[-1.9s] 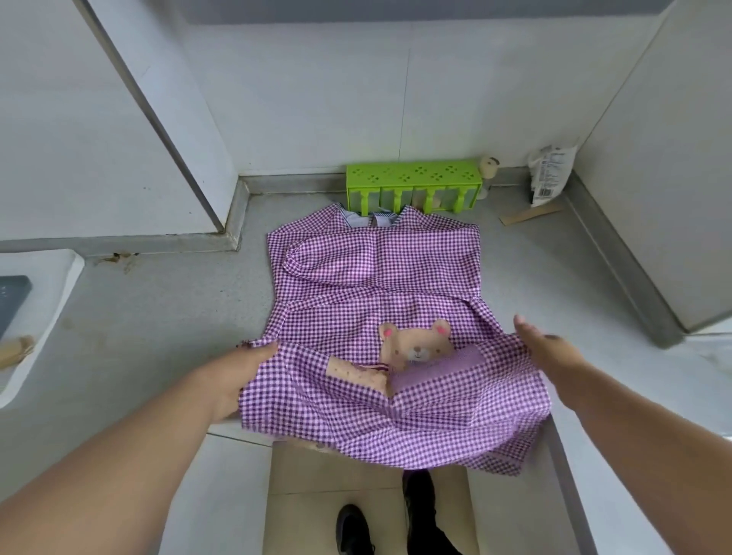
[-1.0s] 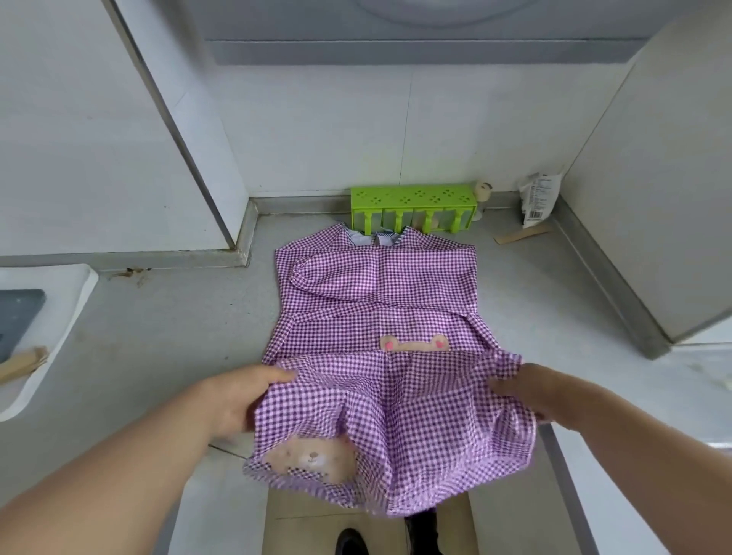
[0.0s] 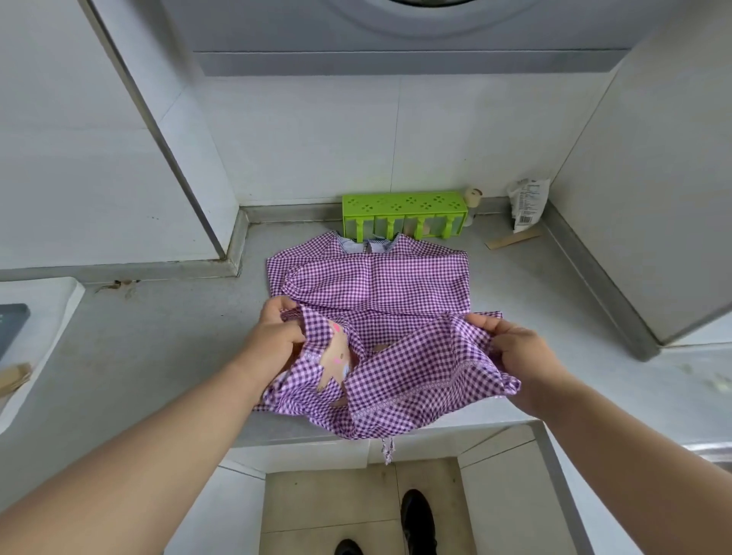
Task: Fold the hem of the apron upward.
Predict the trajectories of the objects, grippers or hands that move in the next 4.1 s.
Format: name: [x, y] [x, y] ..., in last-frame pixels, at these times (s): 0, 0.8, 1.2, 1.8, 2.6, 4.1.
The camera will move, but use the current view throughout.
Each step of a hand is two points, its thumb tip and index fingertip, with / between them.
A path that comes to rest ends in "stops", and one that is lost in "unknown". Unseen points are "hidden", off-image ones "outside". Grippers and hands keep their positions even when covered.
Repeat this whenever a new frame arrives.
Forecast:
purple gingham apron: [380, 338] [387, 335] [377, 341] [378, 315] [373, 297] [375, 321]
left hand: [299, 342]/[304, 313] [335, 344]/[337, 343] [296, 338]/[309, 333] [257, 252]/[265, 268] [268, 221]/[271, 241] [291, 397]/[314, 357]
right hand: [496, 364]/[466, 331] [485, 349]/[457, 337] [463, 336]/[472, 358] [486, 233]/[481, 253] [459, 242]/[463, 254] [435, 390]/[425, 350]

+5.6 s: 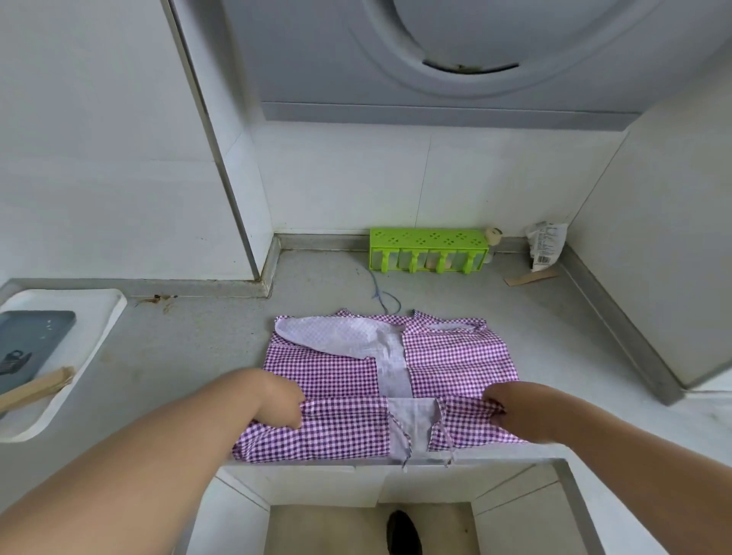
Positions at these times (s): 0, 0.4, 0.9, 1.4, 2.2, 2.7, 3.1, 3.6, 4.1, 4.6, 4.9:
purple gingham apron: [387, 389] [389, 354] [389, 352] [385, 352] [389, 357] [391, 344] stops
left hand: [299, 419]/[293, 411] [301, 322]/[291, 327] [305, 305]/[301, 297] [360, 372]/[361, 328] [373, 367]/[358, 330] [313, 370]/[288, 355] [292, 392]/[282, 397] [296, 381]/[286, 393] [298, 367]/[283, 376] [347, 363]/[340, 333] [352, 357]/[358, 330]
right hand: [489, 410]/[483, 407] [461, 312]/[463, 313] [437, 305]/[439, 305] [399, 334]/[377, 315] [402, 283]/[403, 274] [363, 362]/[353, 340] [367, 363]/[361, 337] [382, 365]/[381, 343] [397, 337]/[387, 324] [382, 318]/[370, 304] [379, 321]/[376, 304]

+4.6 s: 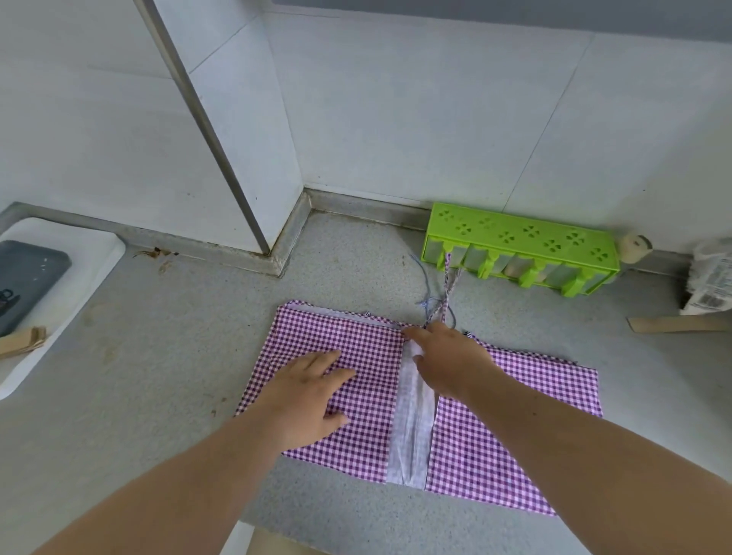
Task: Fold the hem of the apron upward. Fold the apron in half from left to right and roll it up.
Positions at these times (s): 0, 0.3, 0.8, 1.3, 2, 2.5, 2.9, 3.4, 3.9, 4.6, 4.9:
purple gingham apron: [416, 403] [418, 402] [418, 397] [416, 394] [411, 407] [352, 399] [417, 419] [434, 426] [428, 419] [428, 421] [434, 417]
left hand: [351, 412]/[354, 359] [361, 404]/[379, 363] [375, 428]/[385, 374] [335, 392]/[313, 345] [287, 408]/[281, 396] [242, 351]/[252, 338] [389, 404]/[387, 397] [406, 442]/[397, 426] [397, 460]/[400, 369] [393, 475]/[400, 374] [395, 476]/[397, 374]
right hand: [417, 351]/[405, 323] [413, 352]/[415, 321] [425, 349]/[414, 314] [429, 378]/[431, 333] [395, 431]/[398, 378] [443, 452]/[445, 409] [467, 436]/[460, 426] [508, 446]/[515, 419] [445, 447]/[467, 399] [477, 379]/[493, 347] [414, 414]/[421, 363]

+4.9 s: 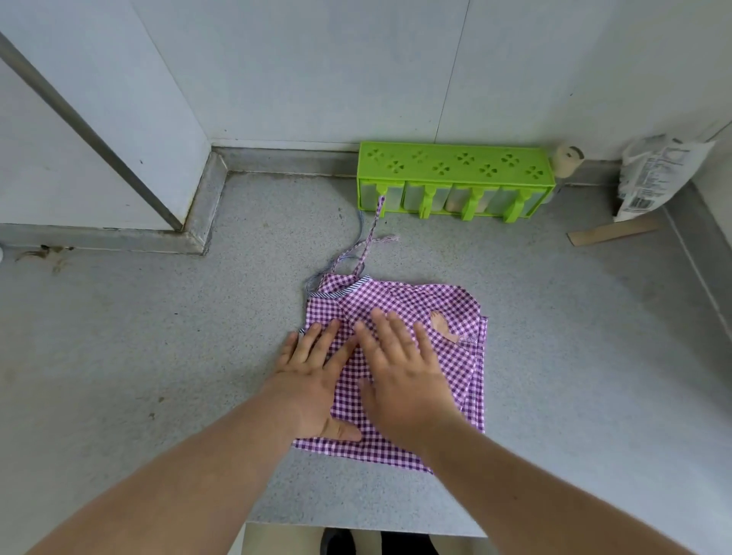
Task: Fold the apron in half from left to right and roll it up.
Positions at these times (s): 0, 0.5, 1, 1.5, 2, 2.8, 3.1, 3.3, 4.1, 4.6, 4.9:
purple gingham apron: [391, 368] [387, 375] [384, 374] [389, 365] [384, 367] [387, 362] [381, 363] [377, 364] stops
left hand: [361, 435]/[348, 333] [354, 441]/[348, 336] [304, 438]/[335, 381] [312, 403]/[327, 379] [324, 344]/[319, 340] [330, 346]/[315, 332] [291, 338]/[302, 319] [293, 359]/[315, 310] [309, 302]/[311, 276] [324, 300]/[322, 285] [340, 297]/[335, 284]
right hand: [369, 371]/[369, 317] [412, 376]/[435, 321] [412, 377]/[434, 322] [393, 477]/[398, 401] [434, 385]/[425, 362] [383, 381]/[375, 333] [379, 378]/[371, 330] stops

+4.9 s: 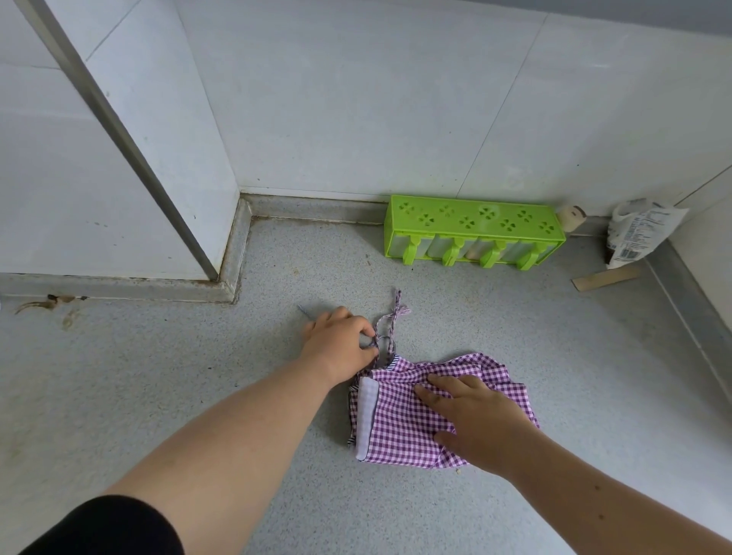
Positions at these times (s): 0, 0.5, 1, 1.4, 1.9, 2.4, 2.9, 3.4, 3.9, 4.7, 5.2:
purple gingham apron: [421, 412] [423, 413] [421, 413] [421, 412] [432, 412] [430, 421] [428, 428] [429, 427] [434, 423] stops
left hand: [380, 346]/[373, 332] [365, 332]/[359, 331] [244, 336]/[243, 318] [318, 344]/[309, 331] [405, 411]/[413, 361] [399, 389]/[406, 384] [422, 410]/[396, 387] [419, 398]/[398, 384] [433, 440]/[421, 380] [426, 438]/[415, 379] [412, 433]/[407, 381]
right hand: [431, 428]/[413, 377] [432, 429]/[415, 377] [433, 430]/[415, 377] [430, 429]/[415, 377] [444, 396]/[433, 355] [442, 390]/[436, 383] [434, 401]/[437, 387] [437, 384]/[432, 385] [434, 380]/[431, 380] [483, 416]/[504, 429] [506, 414]/[504, 412]

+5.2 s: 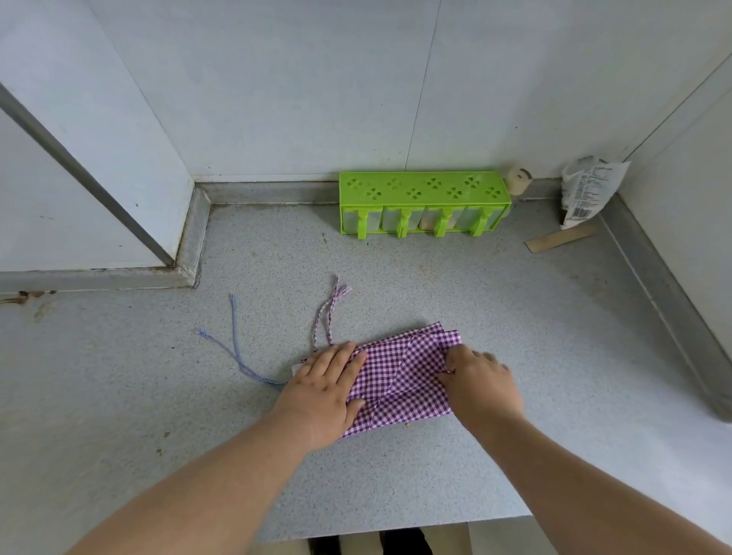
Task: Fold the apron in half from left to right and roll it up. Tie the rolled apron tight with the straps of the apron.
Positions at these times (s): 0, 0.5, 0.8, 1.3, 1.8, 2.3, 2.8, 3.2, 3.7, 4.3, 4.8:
purple gingham apron: [387, 381] [381, 381] [378, 382] [375, 386] [375, 388] [393, 380] [386, 374] [386, 398] [395, 403] [399, 418] [395, 415]
left hand: [362, 393]/[358, 346] [359, 387]/[352, 343] [345, 392]/[334, 361] [333, 387]/[333, 371] [333, 389]/[334, 368] [331, 381]/[337, 364] [310, 357]/[317, 356] [304, 332]/[343, 351] [315, 349]/[337, 351] [390, 386]/[388, 385] [386, 364]/[385, 364]
right hand: [450, 370]/[449, 368] [409, 361]/[413, 324] [417, 357]/[422, 322] [338, 346]/[327, 338] [358, 321]/[343, 320] [364, 412]/[362, 378] [353, 386]/[363, 395] [381, 333]/[384, 353] [412, 334]/[399, 339] [418, 350]/[410, 360] [419, 346]/[411, 364]

